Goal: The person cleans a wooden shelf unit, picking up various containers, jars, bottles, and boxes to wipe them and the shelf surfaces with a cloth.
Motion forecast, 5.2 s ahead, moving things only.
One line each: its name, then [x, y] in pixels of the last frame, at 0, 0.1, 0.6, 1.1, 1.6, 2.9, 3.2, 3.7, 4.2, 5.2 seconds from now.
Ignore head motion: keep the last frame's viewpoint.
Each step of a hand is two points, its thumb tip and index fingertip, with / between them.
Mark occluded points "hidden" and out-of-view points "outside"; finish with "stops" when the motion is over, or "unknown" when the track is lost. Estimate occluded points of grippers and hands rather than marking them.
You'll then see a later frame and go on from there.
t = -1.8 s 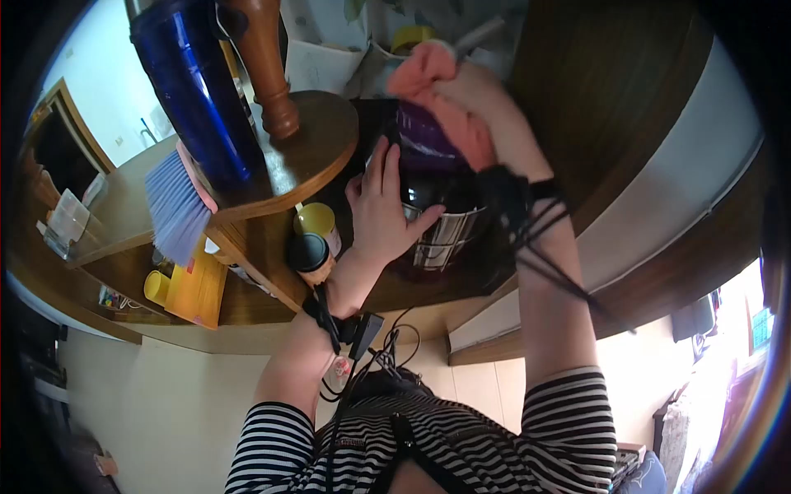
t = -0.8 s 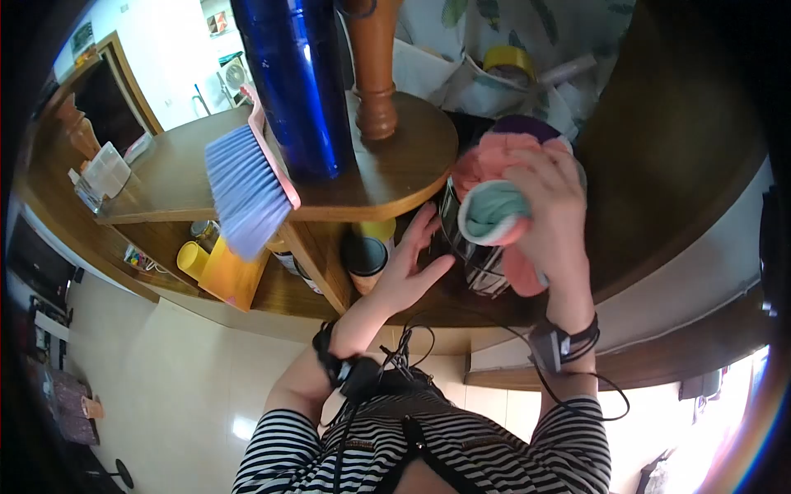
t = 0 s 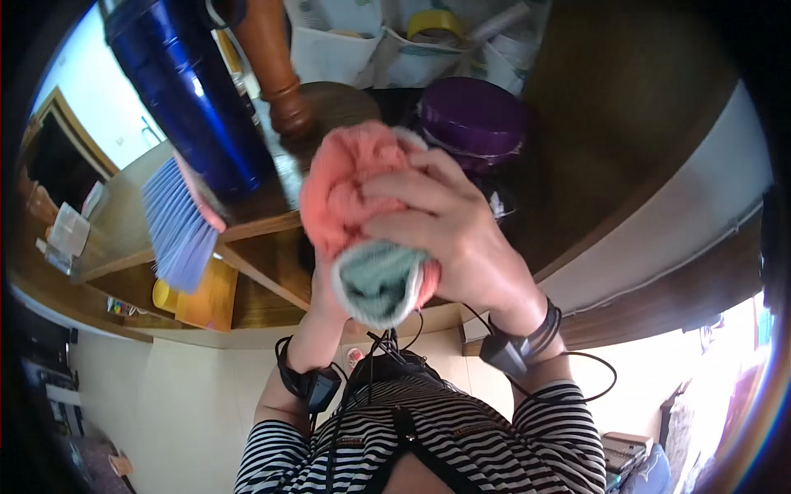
pink and green cloth: [365, 216] [386, 192] [491, 222] [440, 258] [532, 211] [386, 297] [422, 301] [396, 247] [363, 226] [439, 298]
left hand: [304, 225]/[360, 194] [347, 227]/[356, 198] [384, 188]/[365, 161] [430, 206]/[388, 154] [420, 208]/[387, 157] [343, 273]/[335, 230] [343, 271]/[334, 232] [339, 264]/[326, 233] [332, 259]/[325, 238] [326, 266]/[323, 236]
right hand: [394, 239]/[382, 219] [404, 212]/[398, 175] [495, 225]/[519, 199] [435, 264]/[443, 233] [520, 205]/[544, 187] [402, 304]/[396, 288] [424, 304]/[429, 282] [385, 264]/[377, 235] [360, 227]/[363, 204] [446, 305]/[450, 284]

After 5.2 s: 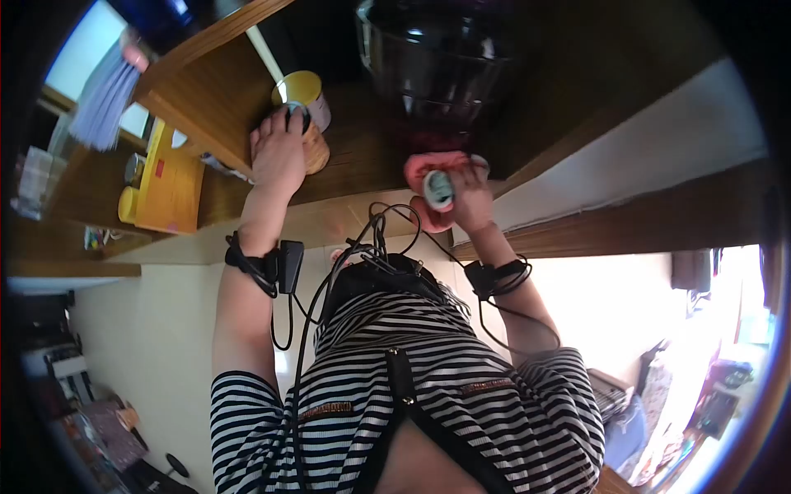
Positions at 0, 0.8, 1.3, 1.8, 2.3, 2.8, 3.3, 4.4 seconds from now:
pink and green cloth: [435, 183] [402, 190] [385, 194] [331, 171] [314, 166] [326, 215] [328, 264] [370, 302]
orange canister with black lid: [305, 138] [341, 155] [316, 161] [264, 217] [247, 239] [274, 240] [215, 267] [182, 283]
pale can with yellow lid: [303, 98] [303, 98] [303, 98] [303, 98] [303, 124] [306, 188] [287, 241] [292, 302]
left hand: [302, 141]/[299, 105] [324, 152]/[310, 102] [321, 170]/[296, 147] [290, 243]/[273, 200] [258, 267]/[258, 227] [259, 266]/[288, 230] [237, 244]/[264, 225] [233, 282]/[232, 279]
right hand: [444, 192]/[449, 167] [405, 201]/[403, 181] [394, 202]/[390, 177] [346, 154]/[318, 90] [328, 161]/[289, 119] [341, 217]/[291, 181] [343, 276]/[278, 242] [397, 306]/[336, 304]

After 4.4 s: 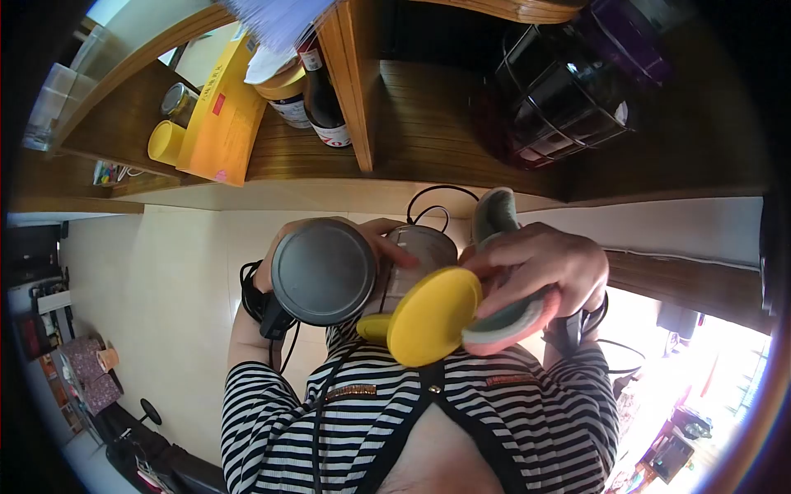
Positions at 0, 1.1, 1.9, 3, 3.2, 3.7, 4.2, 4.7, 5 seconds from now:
pink and green cloth: [509, 309] [577, 192] [421, 148] [417, 134] [452, 166] [569, 176] [501, 240] [510, 325] [473, 315]
orange canister with black lid: [324, 274] [296, 278] [268, 289] [337, 252] [350, 249] [417, 264] [374, 277] [363, 303] [355, 288]
pale can with yellow lid: [420, 296] [407, 293] [358, 290] [416, 274] [422, 274] [453, 284] [434, 290] [454, 300] [427, 266]
left hand: [350, 266]/[340, 260] [351, 281]/[365, 291] [329, 266]/[346, 279] [343, 268]/[364, 278] [356, 263]/[376, 275] [417, 246]/[433, 263] [365, 254]/[394, 252] [312, 294]/[353, 269] [305, 295]/[350, 257]
right hand: [524, 313]/[484, 309] [581, 219]/[585, 176] [404, 49]/[417, 39] [418, 161]/[411, 138] [456, 197]/[450, 172] [581, 167]/[600, 155] [504, 256]/[515, 199] [511, 332]/[474, 297] [482, 320]/[435, 272]

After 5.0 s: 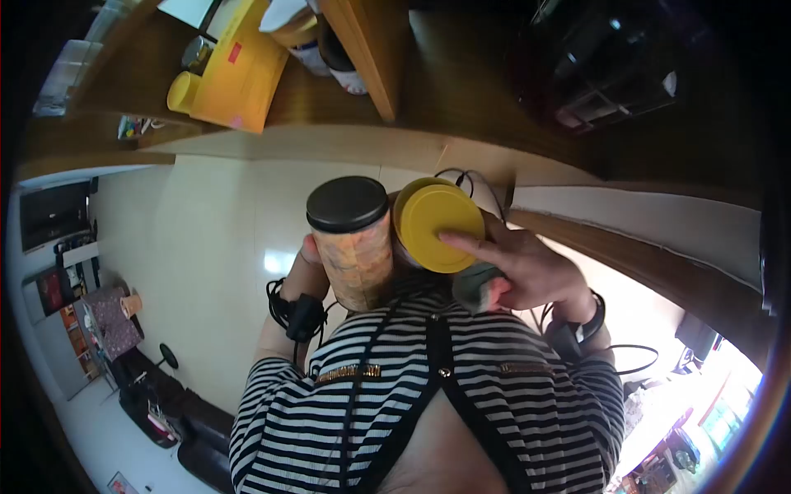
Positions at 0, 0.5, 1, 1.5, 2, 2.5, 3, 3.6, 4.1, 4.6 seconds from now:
pink and green cloth: [482, 288] [522, 153] [500, 126] [493, 115] [475, 104] [480, 132] [379, 173] [292, 115] [286, 119] [371, 210]
orange canister with black lid: [351, 241] [435, 123] [445, 82] [439, 66] [428, 62] [423, 74] stops
pale can with yellow lid: [438, 226] [497, 70] [448, 28] [431, 17] [439, 17] stops
flat yellow box: [241, 74] [241, 74] [241, 74] [241, 74] [241, 74] [241, 74] [241, 74] [210, 64] [170, 128] [242, 196]
left hand: [304, 244]/[358, 208] [410, 179]/[441, 67] [464, 120]/[436, 63] [458, 101]/[408, 62] [449, 119]/[440, 96] [381, 150]/[370, 133] [267, 129]/[236, 138] [242, 104]/[236, 97] [208, 181]/[204, 173] [222, 295]/[209, 258]
right hand: [493, 294]/[444, 233] [528, 151]/[512, 67] [480, 69]/[454, 26] [464, 43]/outside [469, 78]/[487, 40] [472, 146]/[487, 117] [377, 184]/[377, 151] [302, 135]/[293, 107] [291, 136]/[279, 108] [358, 178]/[353, 154]

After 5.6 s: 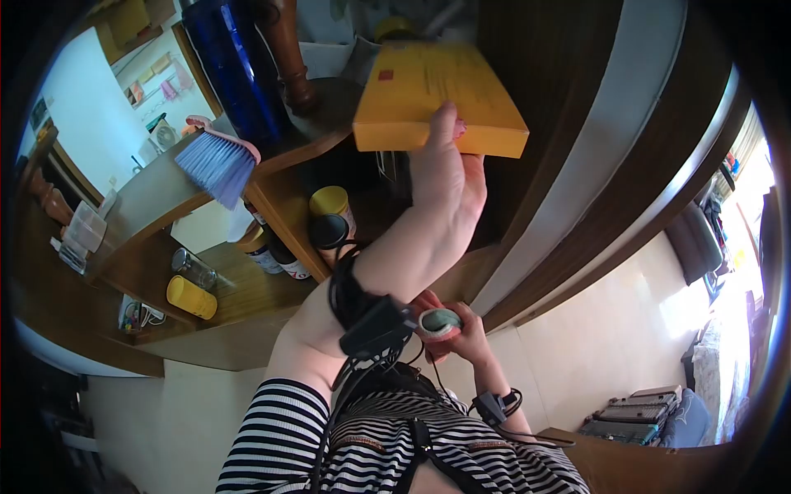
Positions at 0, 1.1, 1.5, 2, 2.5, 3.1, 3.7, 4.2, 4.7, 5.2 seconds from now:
pink and green cloth: [435, 321] [369, 335] [222, 303] [220, 281] [201, 281] [201, 281] [201, 281] [237, 286] [222, 256] [228, 304]
flat yellow box: [439, 101] [455, 81] [455, 81] hidden hidden hidden hidden hidden hidden hidden
yellow cylindrical canister: [192, 296] [192, 296] [187, 299] [199, 296] [210, 296] [205, 338] [201, 365] [184, 389] [179, 399] [179, 393]
glass jar with metal lid: [194, 268] [194, 268] [194, 268] [194, 268] [189, 265] [192, 289] [178, 317] [159, 338] [151, 349] [149, 341]
left hand: [444, 102]/[440, 96] [260, 323]/[253, 321] [195, 306]/[159, 303] [206, 297]/[176, 305] [210, 295]/[184, 302] [196, 345]/[178, 316] [187, 374]/[184, 332] [181, 378]/[173, 358] [179, 399]/[168, 372] [179, 384]/[165, 361]
right hand: [433, 330]/[440, 305] [387, 321]/[383, 309] [250, 299]/[247, 276] [238, 291]/[233, 263] [194, 277]/[193, 241] [195, 303]/[189, 282] [199, 317]/[184, 291] [215, 260]/[210, 249] [204, 263]/[201, 251] [233, 326]/[221, 312]

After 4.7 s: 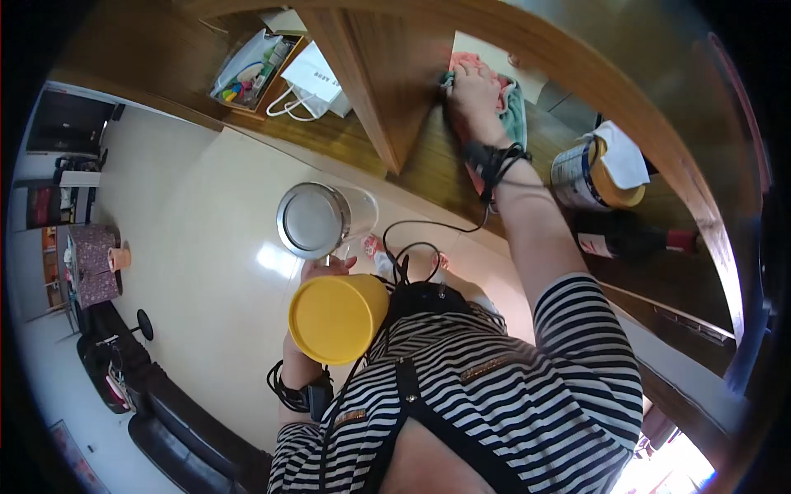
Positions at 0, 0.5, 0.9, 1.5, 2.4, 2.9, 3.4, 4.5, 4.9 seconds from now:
pink and green cloth: [492, 105] [494, 203] [480, 121] [520, 215] [515, 209] [516, 203] [505, 216] [505, 216] [510, 221]
yellow cylindrical canister: [337, 317] [361, 326] [376, 320] [441, 189] [459, 148] [470, 141] [444, 147] [443, 123] [443, 123]
glass jar with metal lid: [324, 219] [352, 226] [381, 221] [450, 119] [457, 100] [460, 93] [463, 92] [470, 81] [469, 85]
left hand: [367, 348]/[345, 276] [388, 333]/[370, 276] [393, 329]/[388, 274] [451, 234]/[447, 167] [464, 175]/[448, 117] [481, 177]/[468, 128] [468, 173]/[425, 132] [428, 192]/[417, 175] [369, 348]/[369, 349]
right hand: [449, 84]/[455, 67] [470, 227]/[471, 200] [457, 87]/[465, 69] [495, 226]/[502, 200] [498, 223]/[505, 198] [502, 226]/[507, 192] [456, 118]/[484, 75] [482, 118]/[495, 79] [501, 192]/[503, 166]

